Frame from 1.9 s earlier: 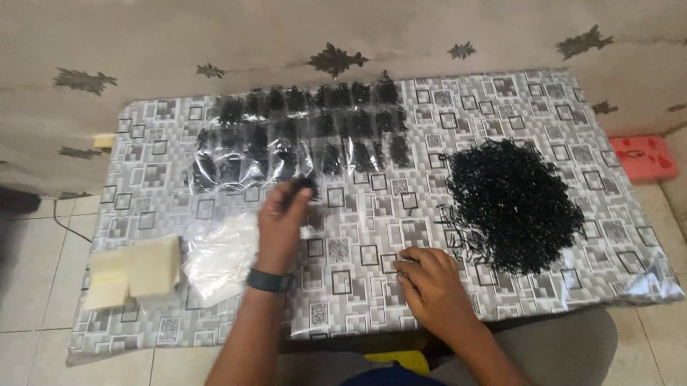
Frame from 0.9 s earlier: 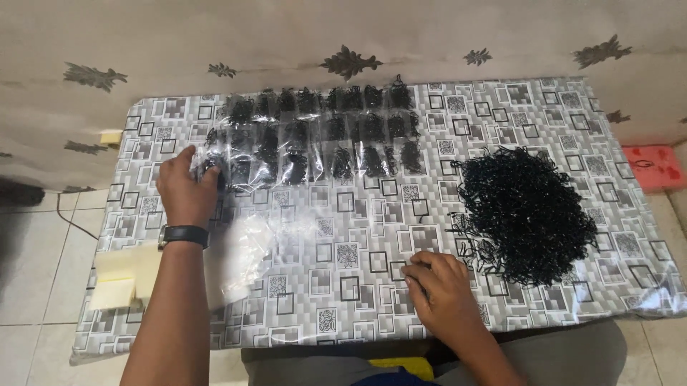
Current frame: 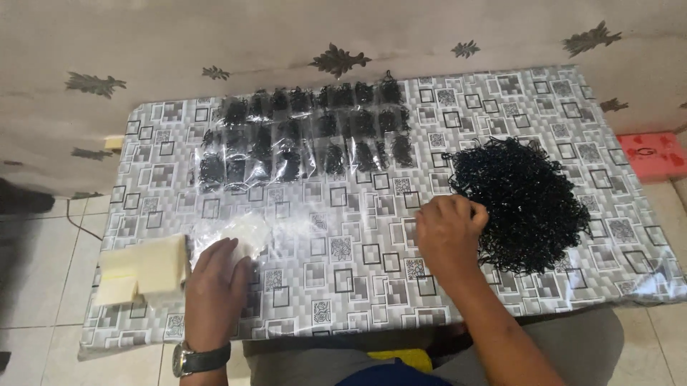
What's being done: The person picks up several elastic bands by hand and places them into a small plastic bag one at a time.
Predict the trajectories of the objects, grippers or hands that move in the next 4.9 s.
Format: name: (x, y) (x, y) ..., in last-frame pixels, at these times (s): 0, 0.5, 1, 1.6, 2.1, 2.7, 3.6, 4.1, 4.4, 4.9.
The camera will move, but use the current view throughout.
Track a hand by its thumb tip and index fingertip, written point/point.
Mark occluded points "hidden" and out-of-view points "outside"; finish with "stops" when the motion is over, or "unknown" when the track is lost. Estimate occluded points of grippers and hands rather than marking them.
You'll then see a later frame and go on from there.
small clear plastic bag: hidden (215, 250) (311, 239) (360, 219) stops
left hand: (245, 262)/(235, 241) (202, 246)/(203, 241) (294, 241)/(300, 230) (356, 214)/(362, 196) stops
right hand: (425, 214)/(426, 216) (475, 240)/(497, 217) (510, 209)/(514, 191) (519, 188)/(513, 179) (531, 196)/(520, 185) (508, 204)/(514, 187) (483, 194)/(487, 179) (529, 180)/(519, 175) (528, 181)/(523, 176) (520, 185)/(518, 174)

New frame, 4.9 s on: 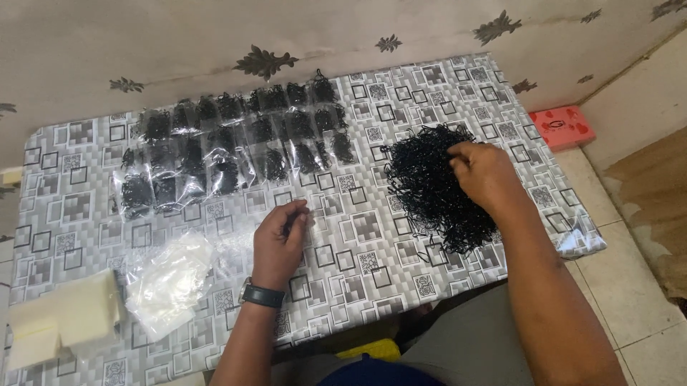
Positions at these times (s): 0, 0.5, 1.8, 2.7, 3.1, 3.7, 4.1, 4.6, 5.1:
right hand: (452, 168)/(449, 158) (462, 167)/(457, 160) (452, 220)/(447, 207) (444, 190)/(445, 178) (451, 151)/(460, 137) (493, 184)/(483, 173) (435, 180)/(439, 163) (481, 160)/(477, 150) (475, 154)/(475, 148)

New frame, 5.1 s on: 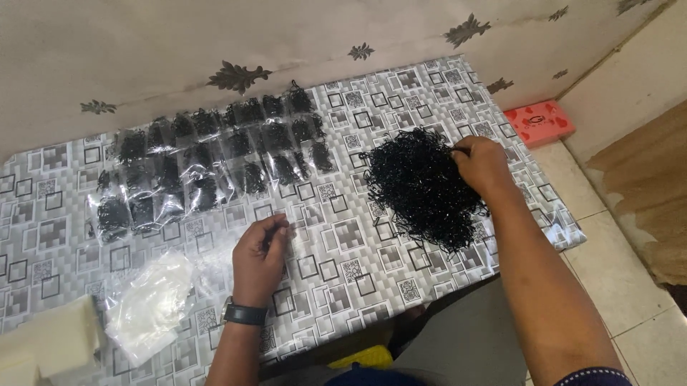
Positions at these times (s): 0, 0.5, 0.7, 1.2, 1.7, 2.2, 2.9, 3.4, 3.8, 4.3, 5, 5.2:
small clear plastic bag: (289, 235) (289, 234) (289, 234) (289, 234) (320, 243) (330, 249) (322, 245) (327, 240) (335, 242) (330, 231) (315, 227) (316, 228)
left hand: (281, 230)/(284, 216) (281, 230)/(284, 216) (280, 229)/(283, 215) (284, 226)/(285, 213) (319, 230)/(315, 208) (328, 239)/(330, 231) (318, 237)/(301, 208) (315, 234)/(325, 217) (316, 237)/(335, 219) (333, 247)/(320, 209) (333, 235)/(312, 201) (335, 237)/(315, 203)
right hand: (455, 156)/(455, 150) (450, 179)/(448, 172) (471, 178)/(466, 172) (472, 189)/(468, 179) (329, 234)/(325, 224) (337, 236)/(336, 229) (337, 237)/(338, 228) (335, 241)/(331, 232) (338, 254)/(328, 240) (356, 239)/(342, 231) (412, 203)/(412, 197) (401, 198)/(401, 194)

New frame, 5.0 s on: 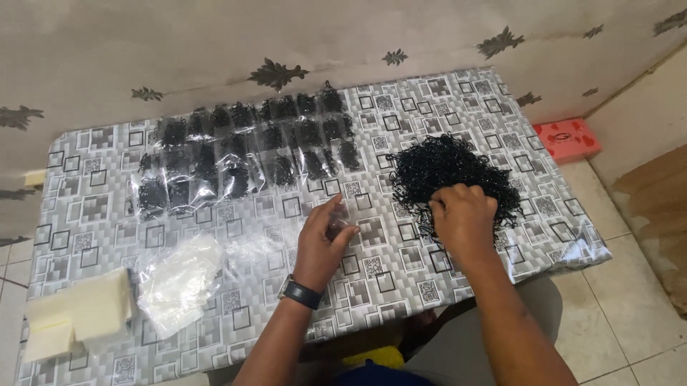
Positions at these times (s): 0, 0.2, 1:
black elastic band: hidden (425, 198) (371, 208)
right hand: (435, 205)/(436, 199) (426, 199)/(426, 194) (374, 217)/(374, 217)

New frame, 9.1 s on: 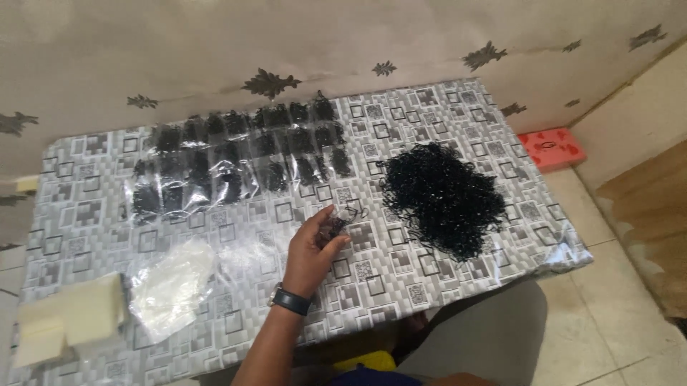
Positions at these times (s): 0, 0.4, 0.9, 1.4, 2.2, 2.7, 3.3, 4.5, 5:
black elastic band: hidden hidden hidden hidden hidden (391, 201) (356, 220) hidden hidden
left hand: (349, 239)/(331, 205) (346, 239)/(331, 205) (352, 242)/(336, 206) (344, 235)/(332, 205) (341, 234)/(333, 219) (348, 245)/(340, 216) (352, 249)/(346, 217) (357, 245)/(349, 214) (345, 235)/(337, 216)
right hand: outside/(238, 376) (333, 271)/(323, 264) (357, 227)/(356, 212) (360, 226)/(352, 215) (406, 207)/(407, 198) (394, 203)/(391, 200) (364, 222)/(358, 220) (366, 216)/(347, 202) (388, 227)/(383, 222)

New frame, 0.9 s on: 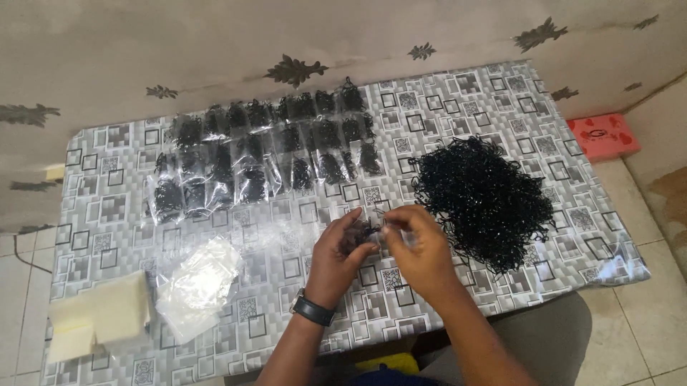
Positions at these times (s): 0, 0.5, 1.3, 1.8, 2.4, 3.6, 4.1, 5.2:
black elastic band: hidden hidden hidden (422, 208) (384, 230) hidden hidden hidden
black elastic band: hidden hidden hidden hidden hidden hidden (413, 221) (376, 227)
left hand: (378, 249)/(360, 209) (369, 242)/(356, 208) (366, 240)/(356, 222) (373, 252)/(365, 220) (377, 257)/(372, 221) (383, 254)/(375, 219) (370, 244)/(362, 220) (378, 259)/(372, 226)
right hand: (383, 235)/(383, 219) (387, 234)/(378, 222) (436, 210)/(438, 199) (426, 209)/(423, 207) (392, 233)/(386, 231) (395, 227)/(375, 210) (416, 231)/(410, 225) (385, 228)/(376, 227)

